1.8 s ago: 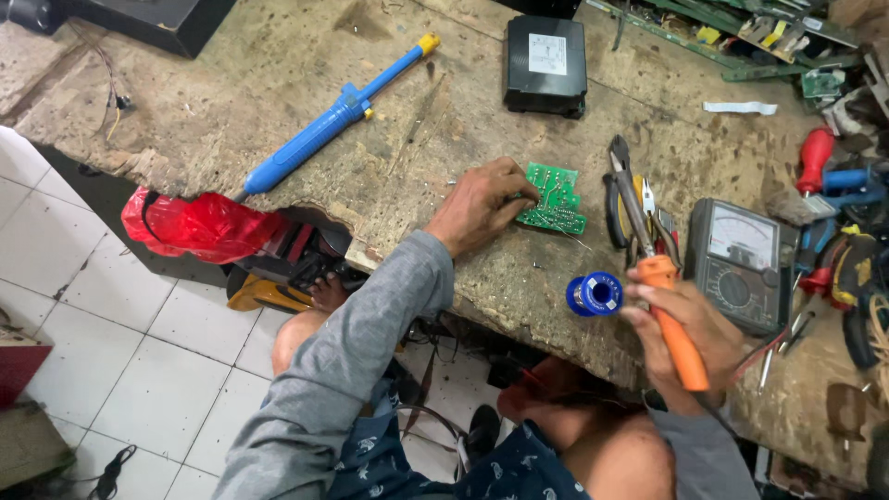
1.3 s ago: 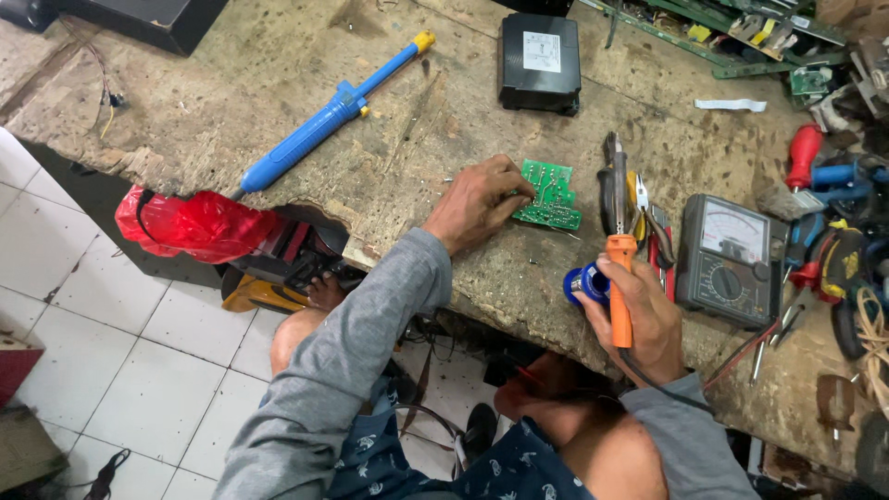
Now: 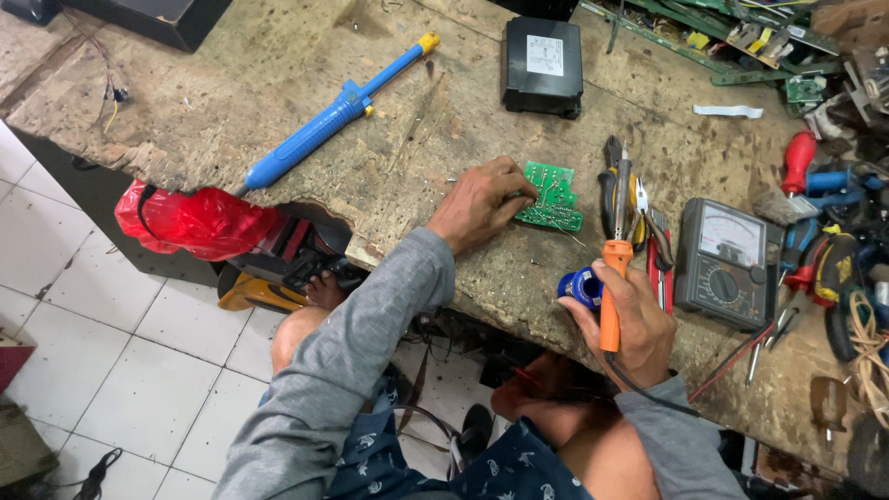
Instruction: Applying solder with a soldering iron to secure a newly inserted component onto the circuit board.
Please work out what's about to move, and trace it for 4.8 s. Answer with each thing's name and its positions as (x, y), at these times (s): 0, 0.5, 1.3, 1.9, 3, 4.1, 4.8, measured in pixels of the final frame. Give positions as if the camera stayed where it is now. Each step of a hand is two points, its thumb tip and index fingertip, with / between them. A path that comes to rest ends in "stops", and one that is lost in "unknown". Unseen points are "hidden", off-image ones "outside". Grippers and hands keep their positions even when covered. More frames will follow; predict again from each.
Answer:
orange-handled soldering iron: (617, 254) (695, 235) (660, 240) (657, 237) (654, 238) (659, 249) (660, 254)
right hand: (569, 299)/(596, 268) (711, 239)/(718, 234) (680, 236)/(685, 244) (676, 233)/(685, 241) (672, 234)/(680, 243) (678, 251)/(685, 252) (680, 255)/(685, 257)

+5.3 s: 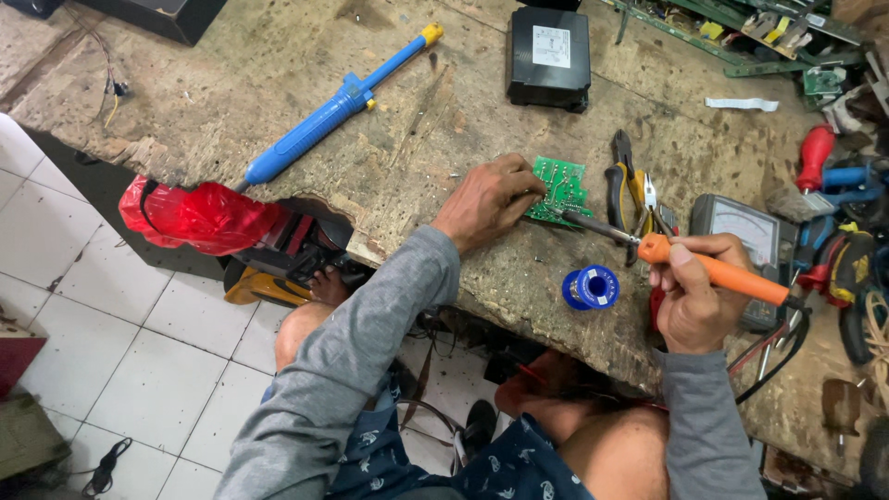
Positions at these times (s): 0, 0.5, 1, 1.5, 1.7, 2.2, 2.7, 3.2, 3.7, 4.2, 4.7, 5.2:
orange-handled soldering iron: (660, 250) (653, 248) (651, 246) (700, 249) (687, 242) (647, 248) (636, 246) (629, 249) (632, 248) (631, 247) (633, 247) (662, 256)
left hand: (539, 194)/(541, 192) (539, 196)/(542, 191) (539, 195)/(542, 191) (541, 195)/(544, 191) (541, 195)/(544, 192) (540, 197)/(545, 194) (543, 197)/(549, 192) (535, 191)/(548, 188) (522, 187)/(537, 179) (527, 194)/(546, 183) (529, 193)/(544, 185) (589, 335)/(617, 264)
right hand: (679, 249)/(683, 252) (672, 246)/(676, 248) (670, 245)/(675, 248) (724, 270)/(727, 251) (684, 279)/(699, 246) (612, 281)/(624, 255) (593, 289)/(614, 254) (585, 299)/(608, 257) (583, 301)/(611, 257) (583, 299)/(611, 253) (583, 299)/(612, 255) (585, 304)/(639, 261)

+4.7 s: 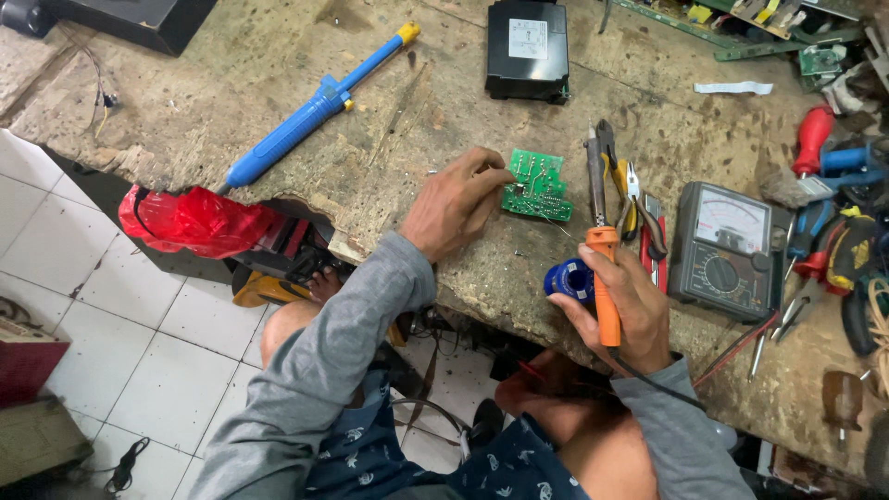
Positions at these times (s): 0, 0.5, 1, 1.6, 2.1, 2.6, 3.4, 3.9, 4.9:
orange-handled soldering iron: (601, 239) (629, 247) (644, 246) (610, 241) (625, 254) (615, 269) (599, 266) stops
blue solder wire spool: (568, 281) (579, 288) (435, 225) hidden hidden hidden hidden hidden hidden
left hand: (502, 188)/(516, 179) (564, 330)/(588, 256) (447, 240)/(458, 195) (484, 218)/(472, 190) (468, 206)/(470, 197) (485, 206)/(474, 205) stops
right hand: (555, 293)/(579, 247) (555, 297)/(606, 253) (583, 293)/(625, 255) (566, 280)/(593, 251) (602, 288)/(610, 272) (628, 287)/(629, 263) (610, 283)/(612, 260) (605, 285)/(607, 263) (594, 285)/(599, 263)

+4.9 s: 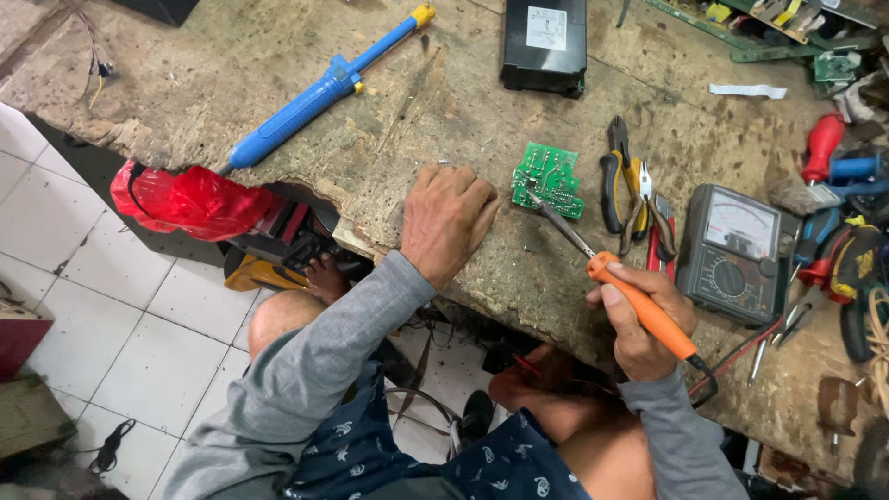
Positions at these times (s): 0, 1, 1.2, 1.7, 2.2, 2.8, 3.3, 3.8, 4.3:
orange-handled soldering iron: (606, 268) (606, 268) (615, 268) (605, 267) (604, 266) (628, 267) (617, 265) (619, 266) (676, 255)
left hand: (500, 200)/(487, 201) (503, 201)/(491, 202) (500, 199)/(490, 200) (503, 199)/(492, 201) (505, 200)/(492, 201) (503, 196)/(490, 198) (503, 196)/(490, 197) (503, 193)/(491, 195) (470, 137)/(456, 140)
right hand: (606, 286)/(611, 263) (607, 287)/(613, 266) (619, 290)/(624, 267) (610, 287)/(615, 265) (607, 285)/(612, 263) (637, 292)/(642, 265) (625, 289)/(629, 265) (628, 285)/(633, 263) (679, 288)/(689, 258)

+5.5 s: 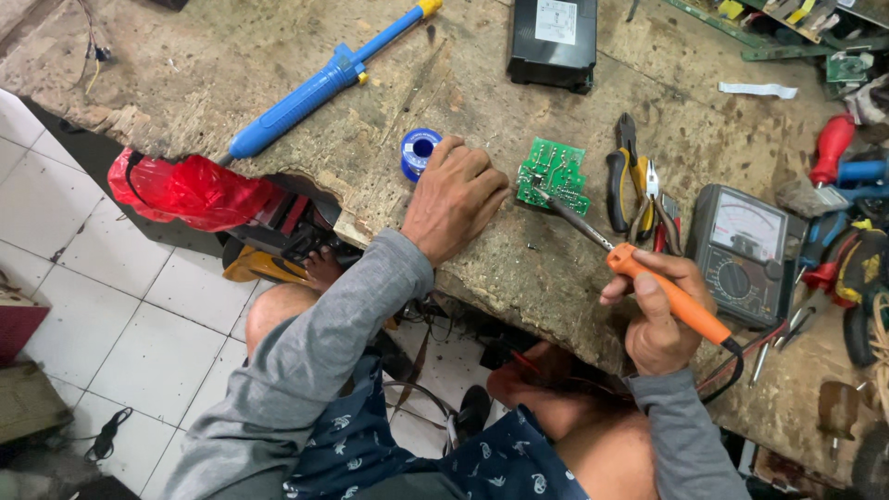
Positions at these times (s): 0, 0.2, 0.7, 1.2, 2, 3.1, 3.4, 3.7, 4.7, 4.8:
orange-handled soldering iron: (625, 261) (623, 259) (621, 259) (620, 261) (638, 261) (628, 261) (628, 262) (627, 261) (653, 242) (651, 241)
left hand: (512, 186)/(503, 184) (512, 185)/(503, 183) (515, 185)/(504, 183) (515, 185)/(503, 184) (517, 183)/(505, 184) (515, 191)/(498, 190) (521, 203)/(508, 187) (518, 192)/(513, 174) (523, 202)/(533, 134) (522, 201)/(531, 135)
right hand: (644, 279)/(641, 254) (639, 277)/(636, 253) (635, 280)/(635, 256) (631, 279)/(632, 257) (653, 281)/(653, 262) (644, 281)/(645, 260) (644, 281)/(645, 261) (644, 281)/(646, 261) (655, 277)/(662, 248) (653, 276)/(661, 247)

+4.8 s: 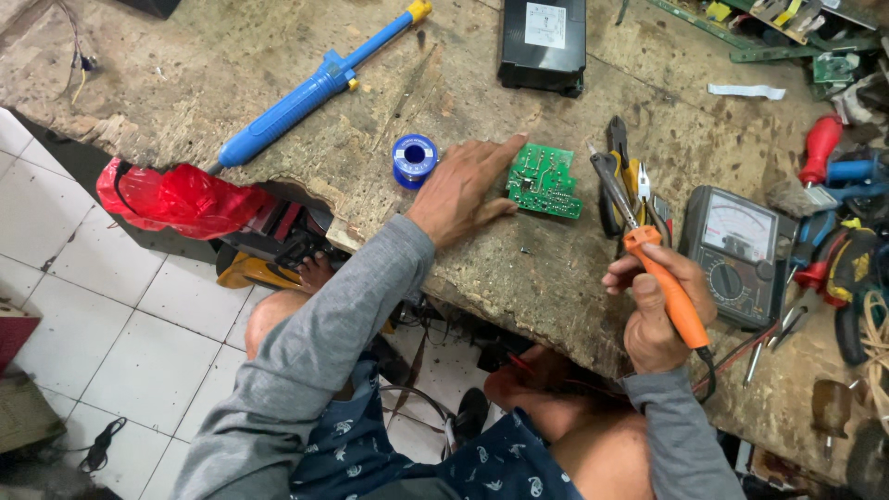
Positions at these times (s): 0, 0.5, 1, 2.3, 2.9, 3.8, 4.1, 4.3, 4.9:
orange-handled soldering iron: (643, 243) (620, 191) (626, 169) (599, 195) (618, 183) (605, 182) (597, 185) (597, 181) (612, 182)
small green circuit board: (543, 182) (544, 188) (547, 194) (535, 215) (541, 211) (535, 201) stops
left hand: (514, 204)/(522, 139) (509, 207)/(530, 137) (516, 204)/(541, 146) (515, 223)/(522, 196) (527, 215)/(528, 176) (534, 245)/(518, 193) (535, 269)/(521, 190) (540, 257)/(526, 184) (511, 246)/(539, 163)
right hand: (646, 278)/(653, 249) (579, 220)/(602, 195) (587, 202)/(611, 174) (565, 227)/(582, 202) (571, 217)/(604, 188) (555, 217)/(586, 188) (555, 217)/(580, 186) (553, 213)/(579, 183) (560, 220)/(592, 188)

